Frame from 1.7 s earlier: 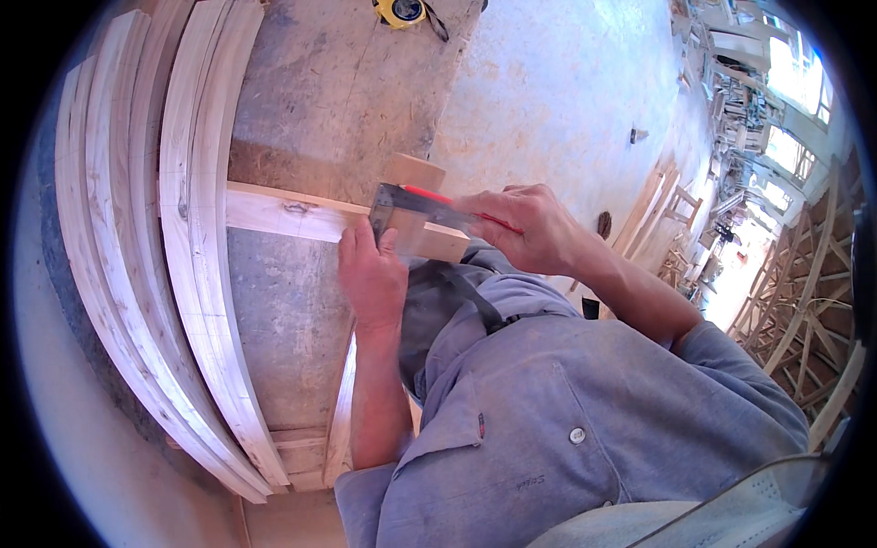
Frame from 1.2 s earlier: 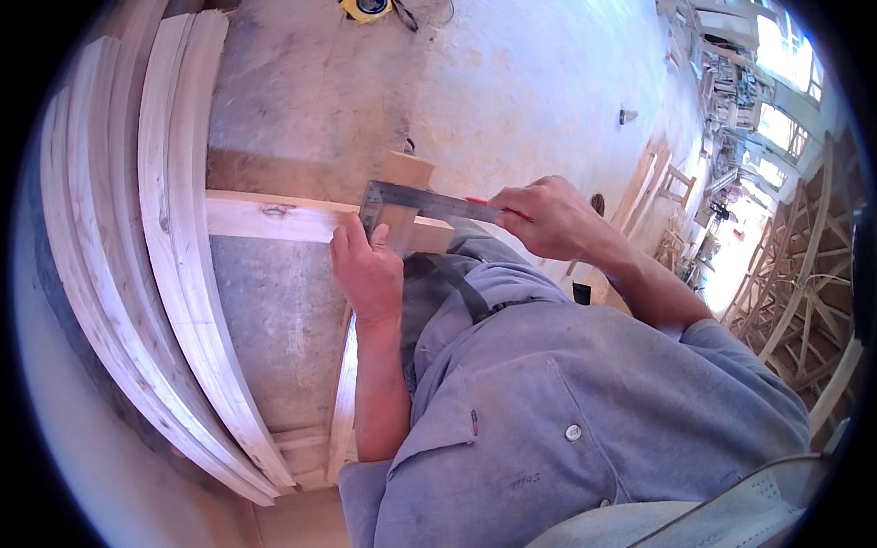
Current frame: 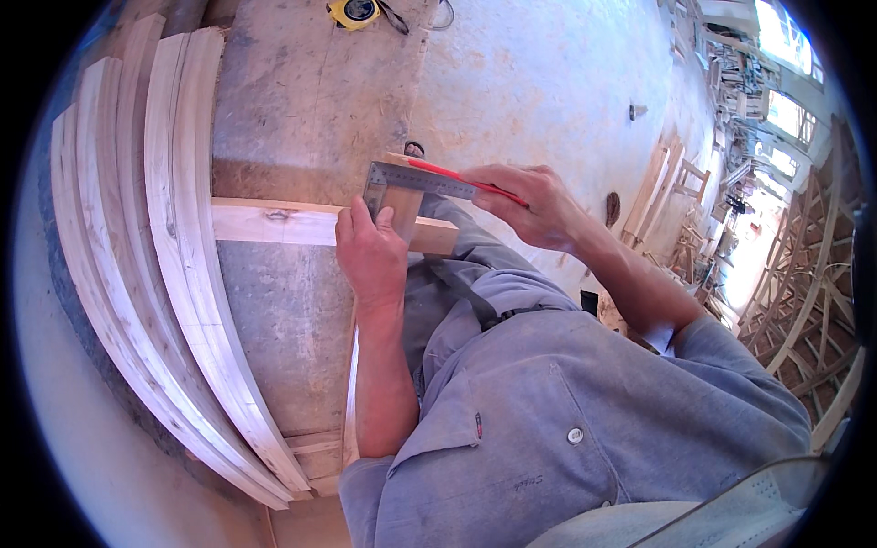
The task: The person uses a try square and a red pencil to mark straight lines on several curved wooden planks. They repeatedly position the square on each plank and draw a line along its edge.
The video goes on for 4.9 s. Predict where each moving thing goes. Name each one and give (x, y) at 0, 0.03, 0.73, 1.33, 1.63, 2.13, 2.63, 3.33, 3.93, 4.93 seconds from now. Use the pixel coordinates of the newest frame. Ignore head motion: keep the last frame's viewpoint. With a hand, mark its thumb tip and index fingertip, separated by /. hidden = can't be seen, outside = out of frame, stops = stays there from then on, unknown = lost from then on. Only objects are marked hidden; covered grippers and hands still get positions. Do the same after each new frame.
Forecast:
metal try square: (406, 177) (406, 177) (387, 231) (326, 310) (366, 312) (384, 299) (390, 312) (382, 309) (386, 306) (385, 287)
red pencil: (466, 181) (462, 178) (474, 192) (473, 233) (485, 232) (484, 263) (436, 293) (428, 317) (434, 314) (439, 302)
curved wooden plank: (354, 359) (354, 359) (372, 340) (372, 340) (372, 340) (372, 340) (372, 340) (379, 326) (379, 326) (381, 308)
left hand: (388, 213)/(360, 199) (388, 212)/(360, 198) (350, 267)/(327, 254) (303, 369)/(281, 365) (344, 356)/(322, 349) (352, 331)/(330, 319) (363, 338)/(341, 326) (367, 325)/(343, 312) (366, 324)/(343, 311) (367, 306)/(342, 292)
right hand: (482, 200)/(467, 177) (479, 200)/(463, 175) (507, 225)/(493, 207) (491, 258)/(476, 246) (500, 255)/(486, 242) (493, 288)/(485, 273) (447, 317)/(437, 303) (437, 334)/(430, 316) (458, 333)/(443, 320) (454, 316)/(445, 299)

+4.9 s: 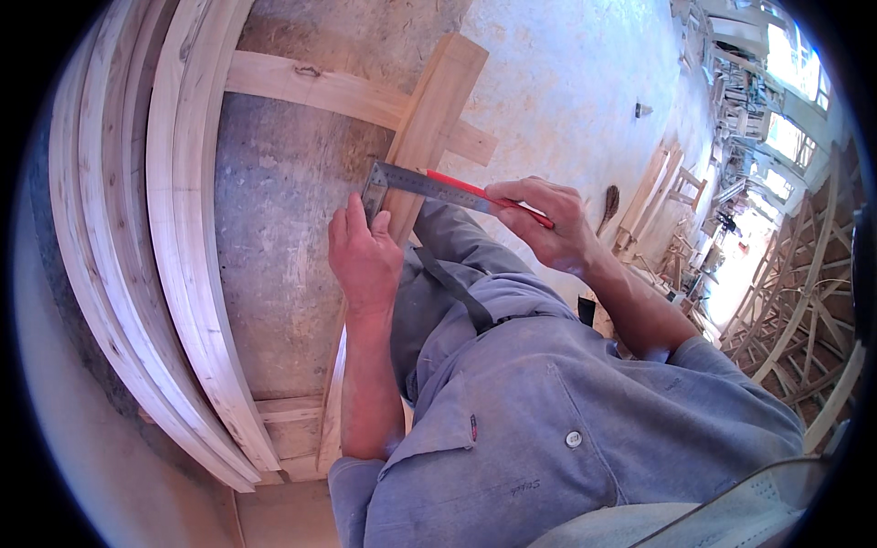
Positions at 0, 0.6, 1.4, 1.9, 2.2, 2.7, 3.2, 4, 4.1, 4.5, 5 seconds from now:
metal try square: (417, 182) (418, 185) (470, 163) (522, 138) (466, 221) (413, 234) (370, 260) (374, 272) (382, 274) (374, 287) (374, 282)
red pencil: (486, 196) (499, 194) (538, 169) (562, 174) (527, 234) (477, 238) (440, 243) (466, 279) (460, 282) (438, 305) (420, 298)
curved wooden plank: (401, 219) (402, 217) (365, 306) (361, 314) (368, 326) (360, 319) (365, 314) (365, 314) (365, 314) (366, 309) (368, 305)
left hand: (384, 215)/(356, 195) (383, 216)/(356, 197) (363, 326)/(323, 322) (348, 342)/(326, 341) (361, 325)/(326, 322) (367, 308)/(324, 304) (343, 312)/(307, 296) (345, 302)/(320, 294) (350, 301)/(322, 292) stops
right hand: (503, 214)/(493, 194) (526, 214)/(511, 196) (539, 192)/(537, 191) (568, 193)/(561, 194) (530, 254)/(527, 255) (480, 257)/(477, 253) (444, 267)/(434, 256) (477, 304)/(471, 300) (472, 308)/(467, 305) (446, 328)/(442, 314) (436, 317)/(423, 297)

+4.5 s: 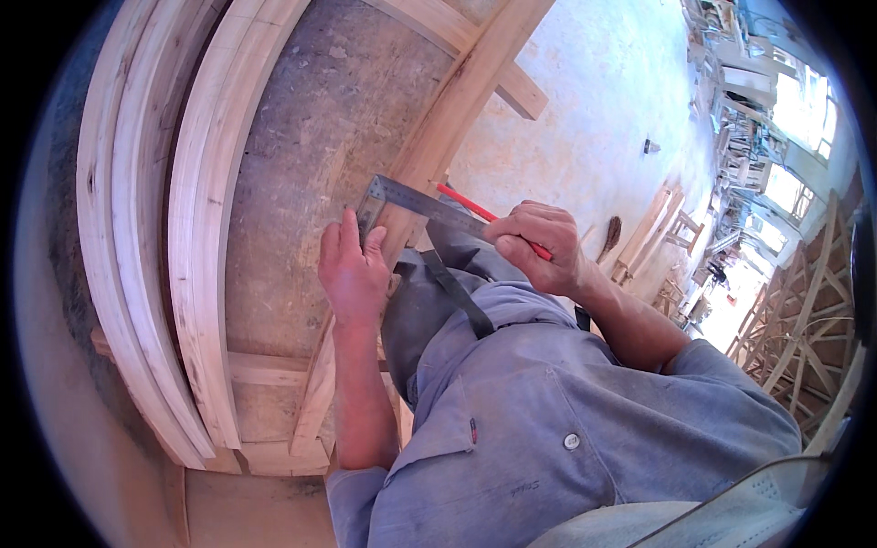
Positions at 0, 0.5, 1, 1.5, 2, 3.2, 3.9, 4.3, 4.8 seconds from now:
metal try square: (415, 201) (415, 198) (415, 198) (415, 197) (413, 197) (426, 173) (433, 178) (429, 183) (462, 187)
red pencil: (491, 218) (471, 210) (475, 202) (476, 198) (473, 199) (496, 198) (472, 169) (506, 167) (509, 212)
curved wooden plank: (397, 230) (399, 227) (399, 227) (401, 226) (402, 224) (412, 205) (415, 206) (410, 216) (410, 216)
left hand: (379, 230)/(351, 210) (382, 232)/(354, 209) (381, 230)/(356, 210) (380, 227)/(356, 211) (378, 227)/(354, 213) (392, 202)/(366, 187) (389, 201)/(365, 185) (396, 217)/(369, 201) (415, 252)/(403, 246)
right hand: (498, 245)/(492, 231) (484, 236)/(475, 208) (487, 227)/(479, 200) (487, 222)/(480, 197) (485, 222)/(476, 196) (508, 227)/(506, 214) (497, 192)/(482, 172) (516, 209)/(504, 191) (517, 226)/(511, 234)

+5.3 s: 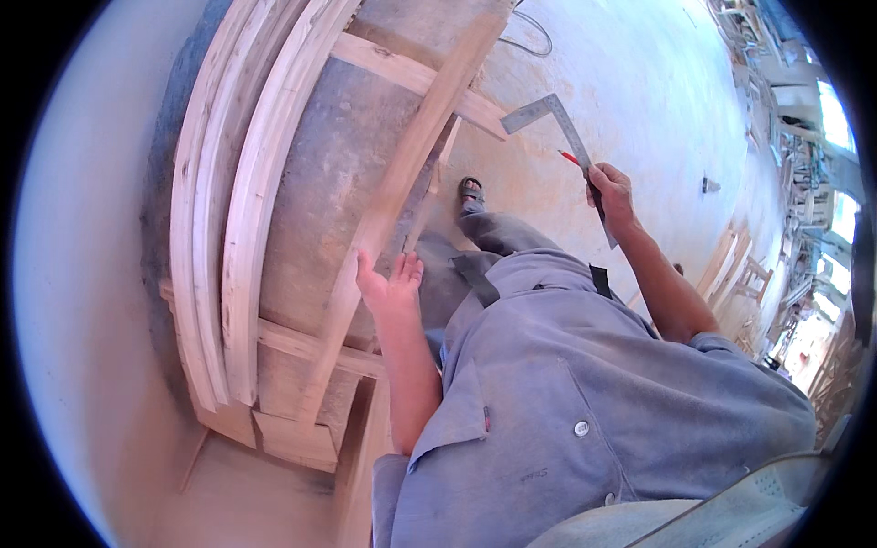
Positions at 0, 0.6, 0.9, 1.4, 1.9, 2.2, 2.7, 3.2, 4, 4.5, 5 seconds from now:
metal try square: (569, 130) (581, 101) (594, 81) (576, 97) (563, 108) (578, 128) (609, 148) (587, 114) (576, 156) (455, 164) (336, 206)
red pencil: (573, 160) (587, 138) (590, 126) (574, 140) (564, 146) (573, 158) (599, 183) (594, 151) (590, 178) (509, 177) (391, 202)
curved wooden plank: (375, 226) (353, 252) (287, 312) (259, 451) (154, 307) (345, 157) (369, 171) (337, 201) (331, 208) (341, 219) (389, 156)
left hand: (354, 249)/(382, 265) (322, 267)/(323, 257) (261, 324)/(252, 313) (215, 404)/(174, 396) (210, 275)/(149, 273) (335, 202)/(296, 163) (371, 215)/(342, 181) (345, 214)/(304, 202) (343, 214)/(318, 209) (336, 228)/(318, 220) (318, 231)/(296, 224)
right hand: (592, 166)/(586, 180) (608, 139)/(600, 151) (611, 127)/(603, 137) (591, 140)/(585, 150) (580, 149)/(574, 160) (587, 162)/(579, 170) (616, 189)/(609, 198) (615, 155)/(610, 168) (611, 184)/(612, 195) (500, 185)/(495, 187) (397, 229)/(392, 227)

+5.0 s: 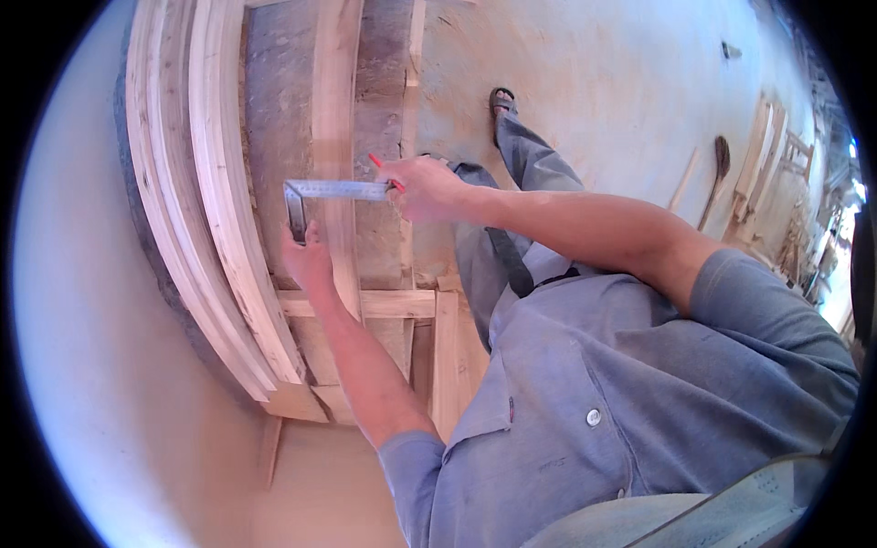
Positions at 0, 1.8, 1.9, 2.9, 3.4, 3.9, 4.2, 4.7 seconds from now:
metal try square: (322, 189) (355, 176) (355, 176) (326, 173) (339, 181) (351, 159) stops
red pencil: (380, 164) (465, 172) (465, 173) (338, 157) (443, 166) (453, 146) (451, 147) (432, 141)
left hand: (315, 219)/(292, 219) (314, 203)/(299, 204) (314, 203)/(299, 203) (315, 201)/(300, 208) (315, 210)/(301, 212) (313, 186)/(298, 193) stops
right hand: (397, 193)/(391, 191) (470, 191)/(460, 181) (469, 192)/(459, 182) (341, 168)/(341, 164) (447, 178)/(447, 173) (459, 160)/(456, 152) (461, 149)/(457, 145) (442, 153)/(433, 140)

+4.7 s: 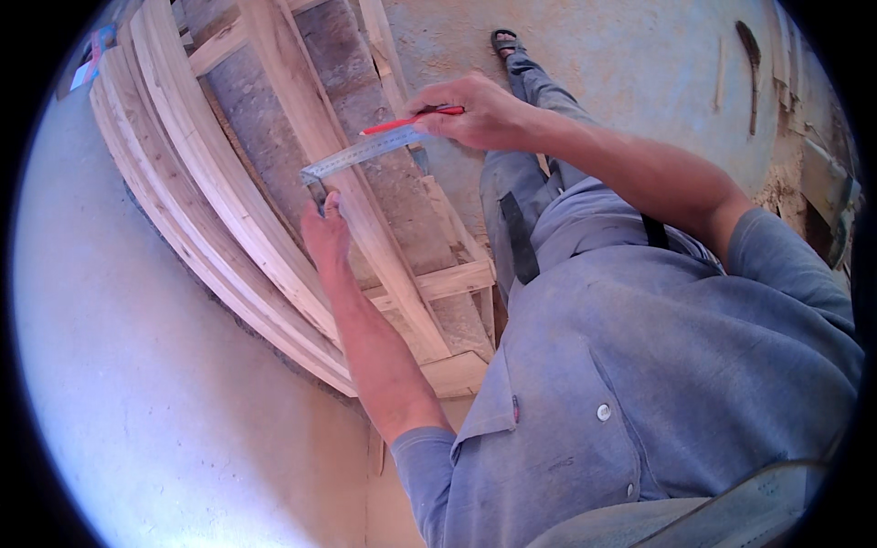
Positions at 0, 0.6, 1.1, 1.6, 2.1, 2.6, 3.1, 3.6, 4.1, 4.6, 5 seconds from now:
metal try square: (345, 159) (334, 164) (344, 162) (378, 134) outside outside outside outside outside outside outside
red pencil: (408, 121) (328, 145) (395, 102) (439, 82) outside outside outside outside outside outside outside
curved wooden plank: (317, 132) (317, 132) (317, 132) (317, 132) (288, 49) (257, 81) (236, 122) (261, 158) (215, 95) (257, 86) (264, 53)
left hand: (334, 193)/(326, 204) (334, 192)/(326, 206) (335, 199)/(314, 203) (373, 187)/(361, 178) (322, 117)/(268, 116) (309, 125)/(285, 104) (304, 108)/(287, 111) (289, 46)/(261, 55) (281, 74)/(270, 72) (337, 126)/(303, 126) (366, 109)/(311, 114)
right hand: (421, 128)/(411, 119) (342, 151)/(334, 148) (427, 131)/(413, 124) (459, 114)/(455, 108) outside/(567, 3) outside outside outside outside outside outside

